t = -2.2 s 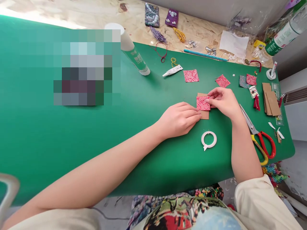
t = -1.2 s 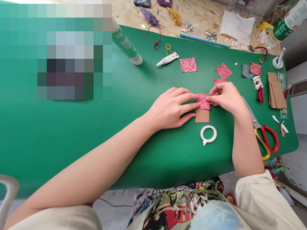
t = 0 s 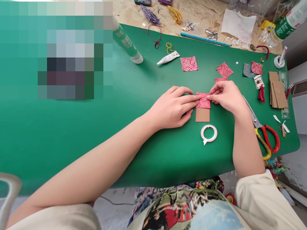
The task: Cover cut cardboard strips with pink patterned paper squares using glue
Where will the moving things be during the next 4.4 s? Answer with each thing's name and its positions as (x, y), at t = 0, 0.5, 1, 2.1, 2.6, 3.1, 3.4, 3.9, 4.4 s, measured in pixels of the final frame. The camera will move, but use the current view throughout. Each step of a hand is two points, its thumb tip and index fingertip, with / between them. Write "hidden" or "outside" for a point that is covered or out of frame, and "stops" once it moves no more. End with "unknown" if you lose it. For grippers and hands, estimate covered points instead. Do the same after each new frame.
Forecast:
pink patterned paper square: (221, 80) (221, 80) (221, 80) (204, 114) (203, 116) stops
left hand: (192, 108)/(201, 102) (189, 110)/(202, 103) (188, 110)/(203, 104) (187, 108)/(203, 104) (187, 109)/(203, 104) (185, 112)/(205, 106) (184, 111)/(203, 102) (184, 116)/(205, 111) (184, 115)/(204, 111)
right hand: (207, 98)/(210, 96) (207, 98)/(211, 96) (229, 82)/(230, 81) (208, 113)/(208, 114) (208, 117)/(210, 114) (208, 118)/(210, 114) (207, 117)/(210, 114) (208, 117)/(210, 114) (206, 109)/(212, 110)

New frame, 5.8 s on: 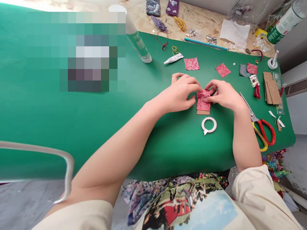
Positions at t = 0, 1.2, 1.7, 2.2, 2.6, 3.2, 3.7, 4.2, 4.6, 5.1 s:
pink patterned paper square: (203, 96) (218, 84) stops
pink patterned paper square: (203, 104) (212, 91) stops
brown cardboard strip: (203, 112) (203, 96) (198, 78) (196, 72) (196, 74) (196, 76) (196, 78) (202, 74) (201, 78) (200, 77)
brown cardboard strip: (273, 92) (271, 84) (214, 72) (204, 75) (202, 75) (202, 75) (194, 96) (204, 59) (203, 63) (203, 62)
left hand: (193, 98)/(202, 96) (201, 100)/(199, 83) (195, 78)/(193, 70) (196, 77)/(196, 71) (195, 79)/(198, 74) (192, 76)/(195, 72) (196, 75)/(190, 75) (197, 78)/(194, 76) (195, 83)/(191, 77) (195, 82)/(192, 78)
right hand: (204, 101)/(206, 92) (264, 90)/(277, 83) (208, 70)/(207, 62) (202, 81)/(200, 75) (202, 82)/(199, 77) (203, 80)/(201, 82) (202, 78)/(199, 73) (204, 75)/(205, 74) (203, 81)/(203, 75) (203, 81)/(204, 77)

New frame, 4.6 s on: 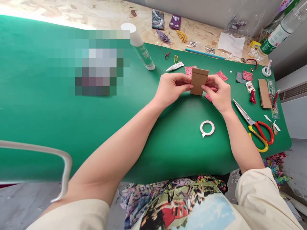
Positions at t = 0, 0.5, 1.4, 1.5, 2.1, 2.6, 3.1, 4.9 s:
brown cardboard strip: (199, 84) (198, 84) (199, 84) (198, 84) (198, 84) (198, 86) (264, 84) (199, 86)
brown cardboard strip: (201, 72) (200, 71) (201, 71) (201, 71) (201, 70) (196, 69) (192, 76) (195, 103)
left hand: (193, 89)/(190, 84) (194, 88)/(191, 84) (195, 87)/(194, 84) (194, 86)/(195, 84) (196, 87)/(196, 84) (198, 87)/(192, 85) (194, 80)/(190, 77) (204, 88)/(197, 89)
right hand: (201, 87)/(202, 82) (201, 87)/(202, 83) (201, 86)/(202, 83) (201, 86)/(202, 83) (202, 87)/(202, 82) (198, 88)/(200, 81) (262, 85)/(263, 84) (200, 86)/(205, 85)

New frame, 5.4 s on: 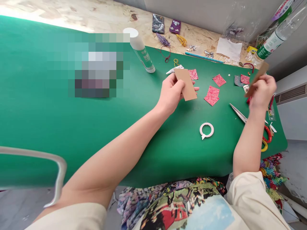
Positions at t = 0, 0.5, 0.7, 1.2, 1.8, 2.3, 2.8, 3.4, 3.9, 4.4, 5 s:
pink patterned paper square: (193, 75) (193, 75) (193, 75) (193, 75) (192, 78) (193, 79) (204, 94) (199, 103) stops
brown cardboard strip: (238, 97) (264, 102) stops
brown cardboard strip: (186, 84) (192, 89) (194, 98) (201, 109) (200, 113) stops
left hand: (189, 83)/(187, 78) (193, 86)/(187, 88) (196, 98)/(192, 95) (199, 107)/(197, 103) (188, 78)/(190, 80) (189, 79)/(189, 82) (200, 99)/(200, 96) (187, 105)/(191, 106) (186, 106)/(189, 108) (186, 106)/(189, 108) (186, 106)/(192, 108)

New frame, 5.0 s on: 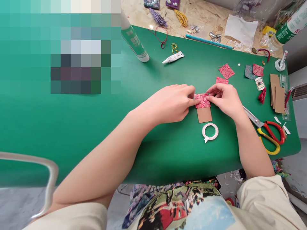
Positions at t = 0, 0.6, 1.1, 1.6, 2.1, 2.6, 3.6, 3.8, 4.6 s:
pink patterned paper square: (202, 101) (203, 103) (200, 99) (202, 101) (206, 97) (206, 94) stops
brown cardboard strip: (204, 112) (204, 112) (203, 112) (204, 112) (206, 109) stops
left hand: (188, 103)/(195, 105) (191, 109)/(202, 105) (188, 102)/(202, 95) (191, 108)/(195, 105) (201, 115)/(203, 100) (202, 114)/(204, 95) (201, 113)/(205, 98) stops
right hand: (206, 98)/(206, 95) (211, 100)/(207, 99) (207, 107)/(207, 104) (207, 106)/(207, 106) (210, 102)/(210, 103) (211, 101)/(209, 99) (214, 100)/(209, 99) (220, 99)/(209, 97) (236, 83)/(233, 83)

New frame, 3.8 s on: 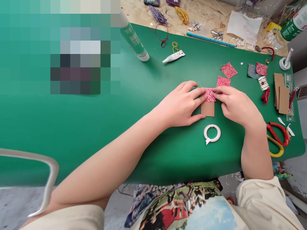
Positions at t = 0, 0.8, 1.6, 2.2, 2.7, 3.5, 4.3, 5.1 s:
pink patterned paper square: hidden (232, 88) (232, 88) (230, 87) (209, 110) (211, 108) (216, 108) (214, 112)
left hand: (203, 114)/(207, 98) (203, 114)/(208, 99) (203, 114)/(208, 100) (203, 115)/(208, 100) (191, 108)/(206, 97) (191, 107)/(204, 98) stops
right hand: (222, 99)/(210, 97) (239, 82)/(235, 83) (235, 89)/(236, 85) (231, 88)/(238, 86) (209, 112)/(220, 103) (213, 108)/(217, 108) (219, 106)/(220, 95) (215, 108)/(209, 108)

